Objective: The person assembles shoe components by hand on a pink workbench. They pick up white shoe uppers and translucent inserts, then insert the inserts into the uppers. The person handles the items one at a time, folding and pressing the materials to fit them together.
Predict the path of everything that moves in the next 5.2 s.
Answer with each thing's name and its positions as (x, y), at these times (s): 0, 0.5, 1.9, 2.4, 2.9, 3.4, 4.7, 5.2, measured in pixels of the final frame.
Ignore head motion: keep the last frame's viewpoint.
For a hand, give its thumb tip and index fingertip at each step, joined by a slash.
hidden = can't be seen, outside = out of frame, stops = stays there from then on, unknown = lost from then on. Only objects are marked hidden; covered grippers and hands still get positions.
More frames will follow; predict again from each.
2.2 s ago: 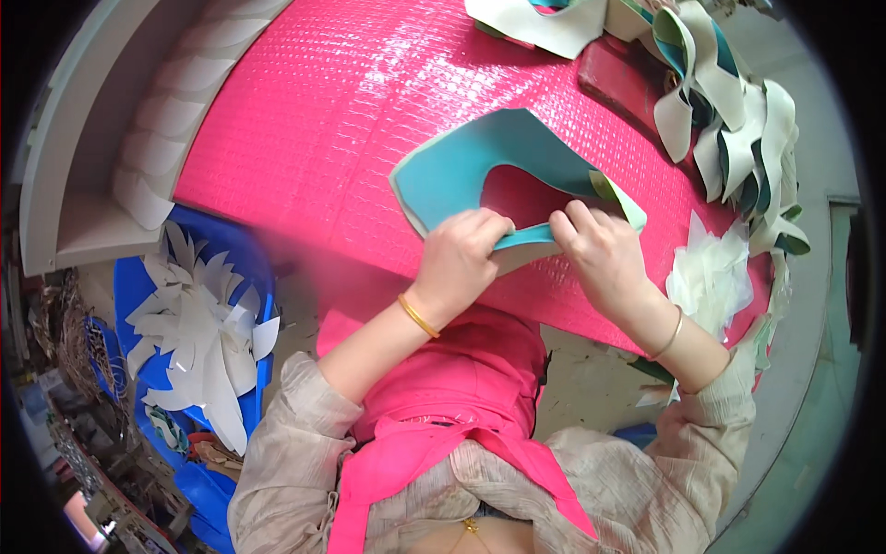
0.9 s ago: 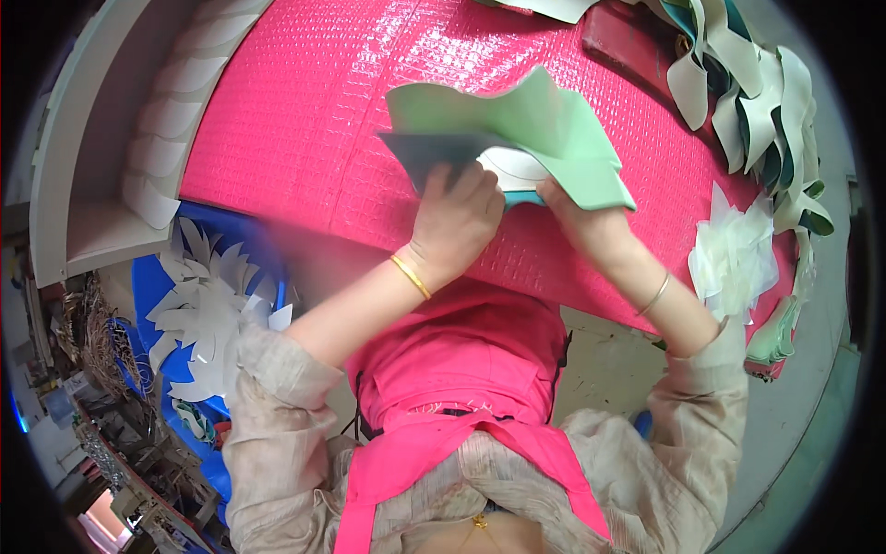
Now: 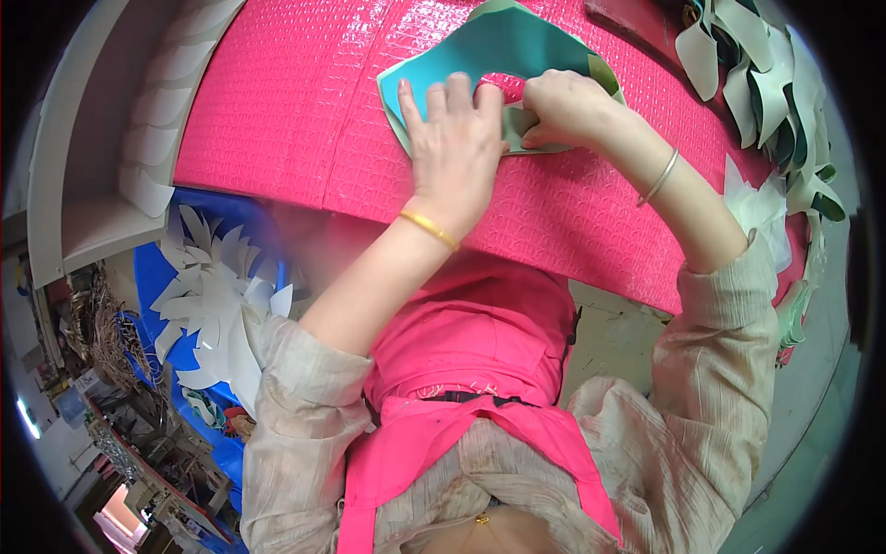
mint green shoe upper with teal lining: (491, 62) (477, 73) (562, 67) (617, 79) (620, 68) (590, 99) (560, 105) (558, 122)
left hand: (497, 125)/(484, 103) (534, 189)/(542, 152) (599, 159)/(604, 142) (586, 165)/(597, 140) (599, 158)/(610, 134) (524, 196)/(523, 185) (525, 208)/(537, 173) (534, 210)/(547, 168)
right hand: (534, 144)/(541, 117) (559, 129)/(543, 112) (599, 81)/(585, 56) (629, 121)/(617, 104) (635, 124)/(624, 106) (586, 181)/(575, 145) (560, 154)/(546, 125) (557, 135)/(552, 122)

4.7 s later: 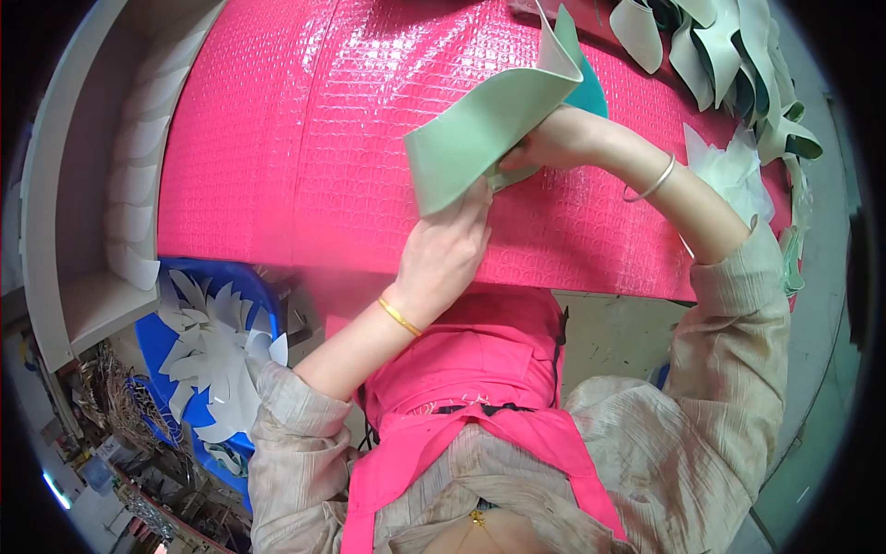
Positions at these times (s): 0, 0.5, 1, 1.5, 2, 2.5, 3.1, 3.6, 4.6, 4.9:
mint green shoe upper with teal lining: (498, 118) (499, 135) (500, 114) (500, 101) (514, 101) (531, 104) (521, 101) (505, 63) (542, 118) (543, 98)
left hand: (482, 228)/(488, 191) (492, 227)/(496, 185) (512, 220)/(511, 181) (535, 207)/(528, 168) (553, 196)/(538, 157) (577, 196)/(554, 140) (456, 207)/(445, 172) (450, 204)/(449, 183) (569, 261)/(570, 198) (581, 241)/(582, 198)
right hand: (508, 167)/(491, 139) (502, 148)/(495, 136) (525, 149)/(506, 131) (535, 139)/(525, 126) (543, 123)/(523, 106) (551, 116)/(528, 95) (511, 212)/(498, 148) (489, 195)/(474, 160) (608, 238)/(614, 231) (606, 235)/(608, 229)

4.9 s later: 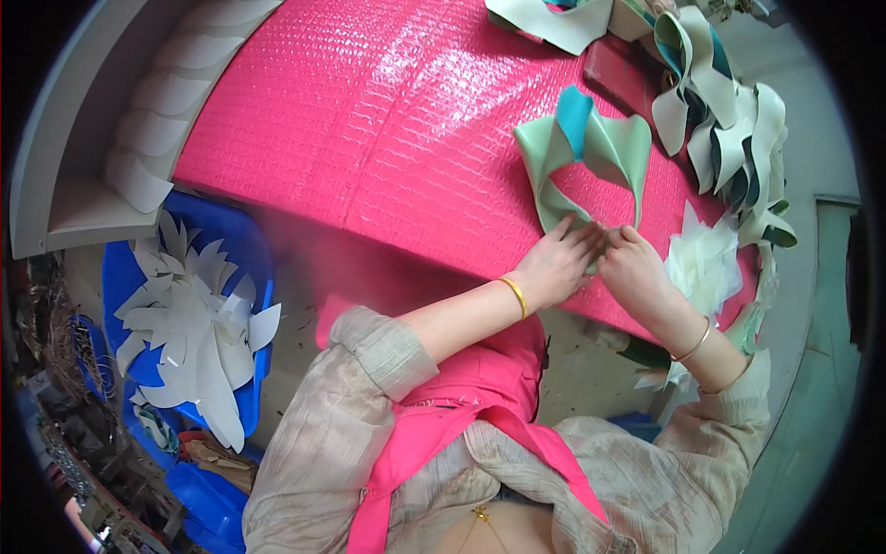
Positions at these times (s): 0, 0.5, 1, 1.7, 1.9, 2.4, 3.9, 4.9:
mint green shoe upper with teal lining: (587, 150) (537, 151) (531, 155) (551, 180) (529, 222) (503, 178) (502, 231) (527, 192)
left hand: (588, 274)/(597, 238) (542, 267)/(558, 259) (518, 85)/(489, 80) (475, 188)/(472, 171) (464, 236)/(463, 221) (526, 321)/(517, 288) (489, 218)/(494, 189) (515, 227)/(516, 205)
right hand: (612, 271)/(613, 267) (573, 156)/(574, 123) (564, 203)/(563, 200) (618, 180)/(611, 174) (583, 233)/(574, 203) (530, 155)/(529, 137) (499, 167)/(491, 153) (556, 175)/(542, 149)

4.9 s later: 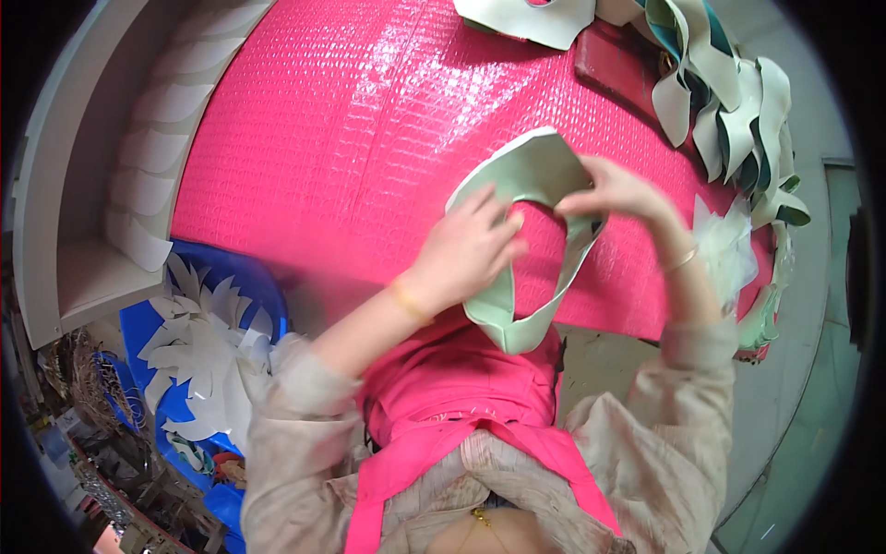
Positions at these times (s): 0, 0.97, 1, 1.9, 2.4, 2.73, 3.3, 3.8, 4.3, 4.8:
mint green shoe upper with teal lining: (523, 215) (538, 244) (539, 244) (542, 230) (545, 228) (549, 225) (549, 230) (538, 230) (542, 222) (544, 222)
left hand: (514, 254)/(513, 231) (524, 245)/(529, 211) (525, 243)/(531, 210) (535, 226)/(541, 202) (544, 225)/(552, 195) (552, 213)/(552, 198) (610, 166)/(616, 151) (599, 155)/(595, 151) (533, 223)/(537, 194) (541, 222)/(551, 194)
right hand: (552, 195)/(536, 163) (529, 189)/(521, 170) (531, 190)/(522, 171) (546, 175)/(545, 160) (554, 174)/(560, 158) (576, 202)/(591, 185) (598, 213)/(594, 202) (575, 228)/(580, 211) (563, 170)/(576, 166) (569, 190)/(578, 166)

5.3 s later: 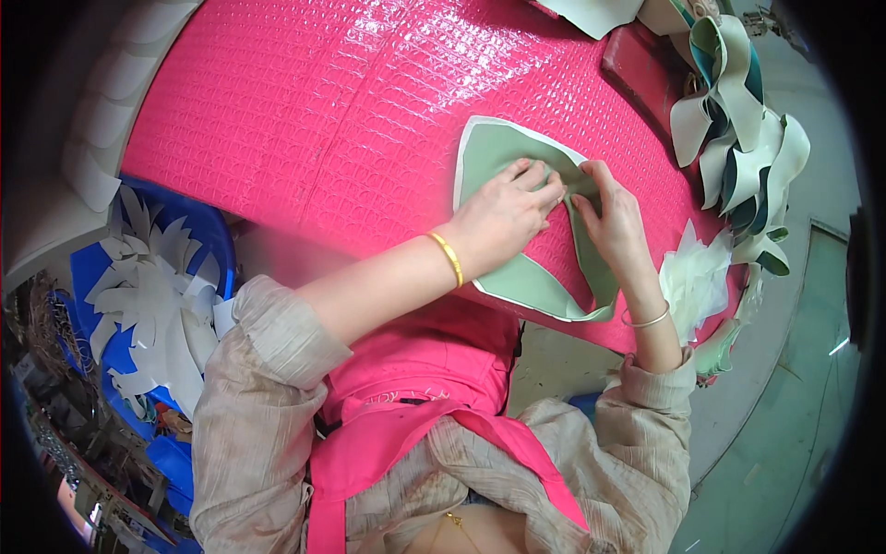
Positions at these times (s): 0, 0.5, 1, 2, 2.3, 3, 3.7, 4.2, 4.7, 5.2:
mint green shoe upper with teal lining: (537, 208) (536, 208) (526, 213) (525, 212) (514, 197) (567, 178) (529, 208) (586, 116) (497, 119) (515, 116)
left hand: (543, 219)/(559, 189) (543, 225)/(568, 195) (542, 226)/(567, 208) (511, 213)/(534, 183) (499, 153)/(517, 114) (527, 338)/(520, 335) (469, 262)/(484, 234) (545, 122)/(549, 106) (459, 74)/(481, 88) (490, 68)/(497, 86)
right hand: (580, 197)/(586, 166) (591, 199)/(594, 160) (589, 266)/(602, 222) (541, 240)/(547, 179) (527, 194)/(521, 137) (626, 195)/(623, 156) (589, 210)/(577, 176) (558, 190)/(575, 154) (492, 203)/(505, 213) (478, 169)/(497, 202)

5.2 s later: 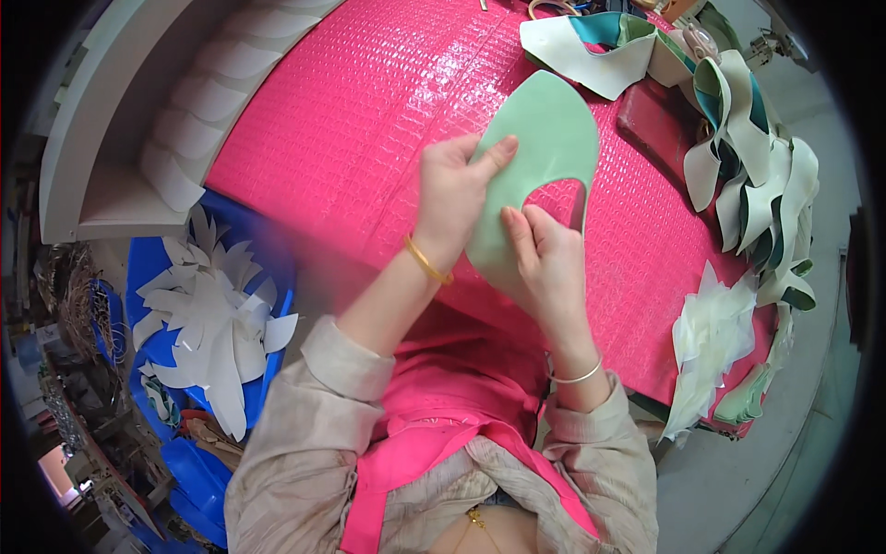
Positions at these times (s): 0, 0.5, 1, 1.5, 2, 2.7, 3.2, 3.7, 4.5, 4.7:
mint green shoe upper with teal lining: (533, 173) (546, 203) (543, 222) (578, 255) (610, 237) (612, 283) (729, 288) (760, 394) hidden hidden
white shoe upper with teal lining: (590, 54) (590, 54) (590, 54) (590, 54) (590, 54) (590, 54) (590, 54) (590, 54) (561, 40) (533, 43)
white shoe upper with teal lining: (703, 122) (703, 122) (703, 122) (703, 122) (703, 122) (703, 122) (703, 122) (703, 122) (704, 97) (700, 101)
left hand: (512, 136)/(519, 150) (557, 150)/(551, 159) (558, 157)/(555, 168) (536, 169)/(524, 163) (597, 282)/(569, 295) (583, 320)/(598, 292) (664, 380)/(683, 347) (568, 295)/(569, 296) (647, 51)/(624, 19) (624, 49)/(611, 37)
right hand: (506, 215)/(522, 243) (498, 242)/(505, 234) (518, 304)/(522, 314) (635, 229)/(613, 213) (652, 229)/(628, 227) (727, 330)/(662, 268) (682, 409)/(699, 389) (753, 381)/(746, 394) (679, 65)/(680, 49) (673, 62)/(670, 52)

